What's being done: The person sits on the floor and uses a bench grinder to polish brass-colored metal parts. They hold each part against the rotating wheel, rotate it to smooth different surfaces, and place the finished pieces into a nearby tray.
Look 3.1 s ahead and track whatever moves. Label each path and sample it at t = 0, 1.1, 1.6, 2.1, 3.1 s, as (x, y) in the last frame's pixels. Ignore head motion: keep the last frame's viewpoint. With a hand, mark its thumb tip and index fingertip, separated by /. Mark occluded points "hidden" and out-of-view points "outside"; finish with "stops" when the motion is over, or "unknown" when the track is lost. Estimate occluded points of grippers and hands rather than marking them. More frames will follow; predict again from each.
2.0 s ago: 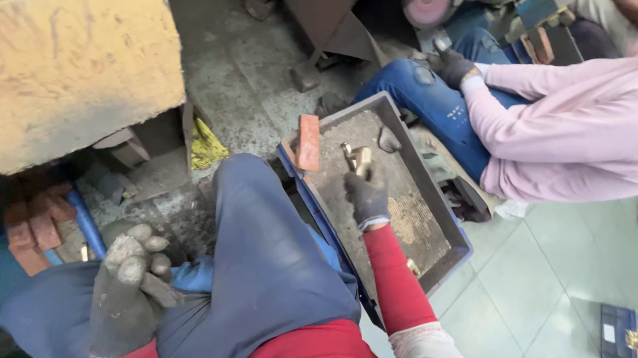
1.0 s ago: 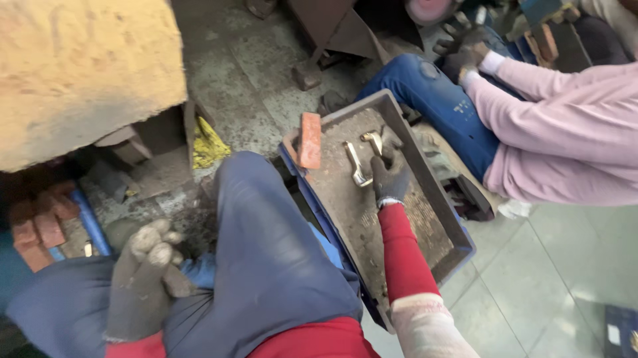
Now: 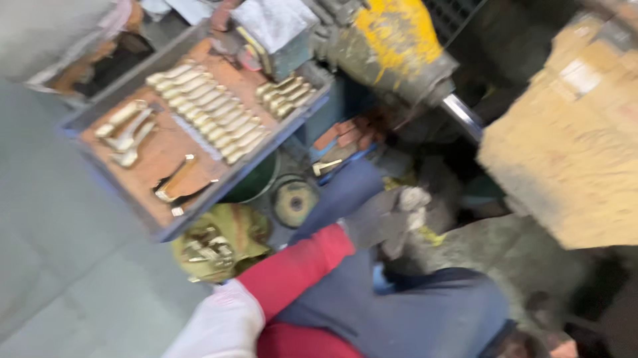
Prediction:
pair of brass lever handles: (183, 187) (183, 187) (185, 190) (199, 183) (476, 303)
left hand: (418, 210)/(425, 195) (381, 168)/(382, 148) (180, 187)/(178, 179) (194, 194)/(191, 191) (505, 338)/(502, 313)
right hand: (465, 257)/(470, 250) (475, 235)/(477, 227) unknown

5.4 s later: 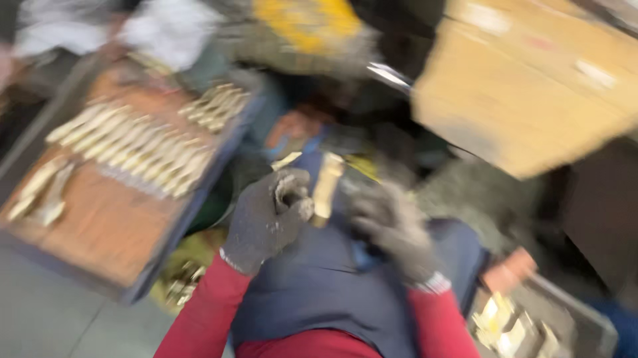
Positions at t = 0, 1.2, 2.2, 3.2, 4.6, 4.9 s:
brass lever handle: (326, 187) (408, 203) (408, 195) (411, 195) (436, 206) (437, 198)
left hand: (297, 202)/(298, 177) (412, 195)/(408, 191) (409, 192)/(411, 189) (419, 191)/(413, 186) (408, 187)/(416, 186) (407, 194)/(407, 190)
right hand: (385, 230)/(382, 194) (389, 208)/(392, 192) (391, 209)/(395, 202) (390, 203)/(390, 199) (437, 241)/(431, 209) (436, 216)/(453, 195)

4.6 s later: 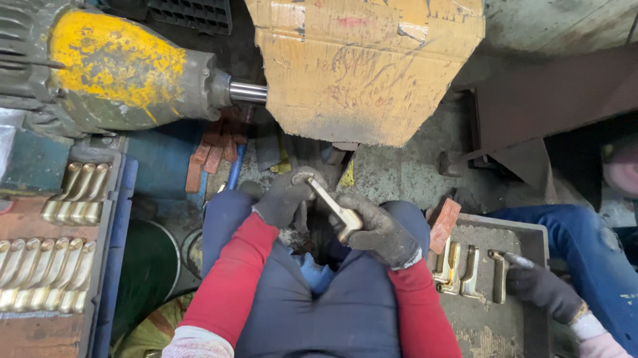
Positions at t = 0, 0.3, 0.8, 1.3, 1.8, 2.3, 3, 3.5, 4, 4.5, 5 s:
brass lever handle: (334, 206) (350, 186) (357, 188) (346, 182) (317, 192) (315, 183) (319, 179) (334, 209) (322, 237) (312, 209) (300, 188)
left hand: (309, 193)/(319, 186) (328, 186)/(328, 182) (336, 189)/(336, 189) (327, 183)/(328, 182) (296, 191)/(297, 186) (316, 188)/(308, 190) (323, 183)/(318, 181) (301, 198)/(308, 188) (305, 270)/(301, 212) (302, 238)/(295, 198) (310, 194)/(289, 171)
right hand: (346, 241)/(333, 209) (352, 205)/(362, 175) (355, 201)/(364, 181) (343, 189)/(340, 179) (332, 207)/(334, 179) (346, 161)/(323, 169) (340, 167)/(327, 170) (361, 205)/(344, 196) (330, 251)/(328, 231) (339, 204)/(332, 193) (321, 181)/(314, 182)

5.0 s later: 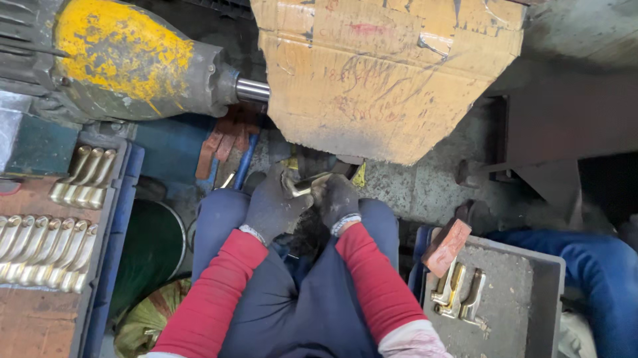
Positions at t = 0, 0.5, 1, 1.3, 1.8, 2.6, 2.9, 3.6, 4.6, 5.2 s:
brass lever handle: (302, 187) (304, 186) (313, 184) (321, 185) (343, 167) (326, 197) (320, 199) (315, 198) (318, 196) (321, 187)
left hand: (311, 198)/(290, 171) (321, 190)/(300, 169) (329, 190)/(311, 160) (331, 192)/(313, 159) (344, 199)/(338, 175) (324, 210)/(324, 191) (324, 209)/(323, 190) (321, 203)/(319, 189) (329, 198)/(331, 183) (328, 194)/(329, 181)
right hand: (326, 179)/(319, 180) (319, 192)/(321, 187) (322, 193)/(323, 186) (328, 194)/(332, 188) (349, 164)/(337, 160) (324, 187)/(317, 181) (318, 184)/(307, 182) (291, 196)/(290, 189) (336, 181)/(323, 171) (327, 168)/(322, 163)

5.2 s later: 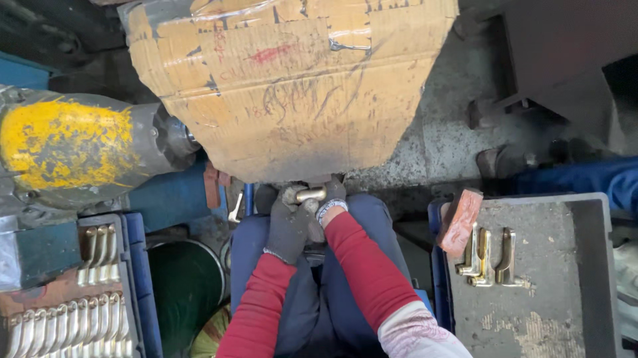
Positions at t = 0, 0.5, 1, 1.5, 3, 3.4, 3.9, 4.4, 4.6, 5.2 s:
brass lever handle: (310, 194) (315, 194) (337, 284) (332, 316) (304, 201) (306, 199) (303, 194) (285, 250) (286, 234) (316, 185)
reddish polishing compound bar: (460, 223) (460, 223) (460, 223) (460, 223) (460, 223) (460, 223) (460, 223) (460, 223) (460, 223) (342, 233)
left hand: (313, 204)/(310, 191) (316, 209)/(319, 201) (324, 336)/(323, 299) outside/(318, 324) (275, 205)/(284, 199) (279, 206)/(289, 196) (276, 202)/(281, 193) (312, 254)/(318, 238) (314, 248)/(309, 231) (325, 206)/(312, 193)
right hand: (314, 170)/(309, 165) (328, 169)/(314, 174) (357, 237)/(341, 216) (339, 276)/(331, 254) (329, 185)/(326, 186) (331, 182)/(328, 185) (324, 181)/(317, 176) (320, 242)/(312, 235) (412, 217)/(437, 198) (345, 237)/(343, 205)

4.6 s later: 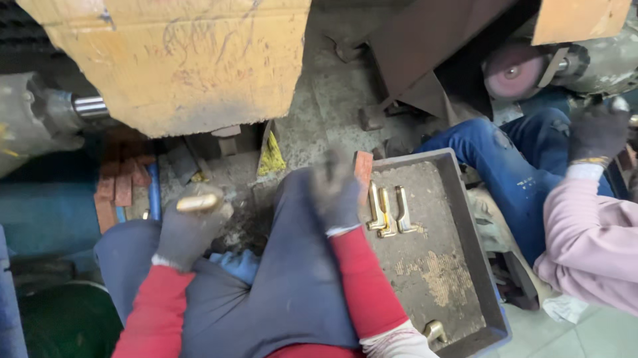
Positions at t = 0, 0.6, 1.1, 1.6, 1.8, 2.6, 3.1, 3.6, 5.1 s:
brass lever handle: (198, 202) (229, 170) (218, 168) (207, 203) (203, 221) (240, 191) (227, 216) (236, 177) (252, 181)
reddish polishing compound bar: (363, 173) (255, 195) (241, 183) (356, 163) (354, 168) (349, 187) stops
small grey-brown pad: hidden hidden hidden hidden hidden (217, 248) (212, 255) (220, 216) hidden
left hand: (228, 212)/(222, 199) (241, 188)/(227, 180) (238, 177)/(230, 172) (227, 215)/(220, 193) (228, 241)/(227, 199) (213, 223)/(222, 212) (205, 229)/(218, 224) (229, 192)/(236, 181) (239, 182)/(236, 182)
right hand: (312, 170)/(329, 152) (257, 197)/(252, 171) (236, 186)/(236, 165) (345, 164)/(374, 157) (309, 180)/(333, 156) (242, 222)/(234, 203) (226, 235)/(221, 213) (243, 179)/(248, 170) (265, 198)/(260, 185)

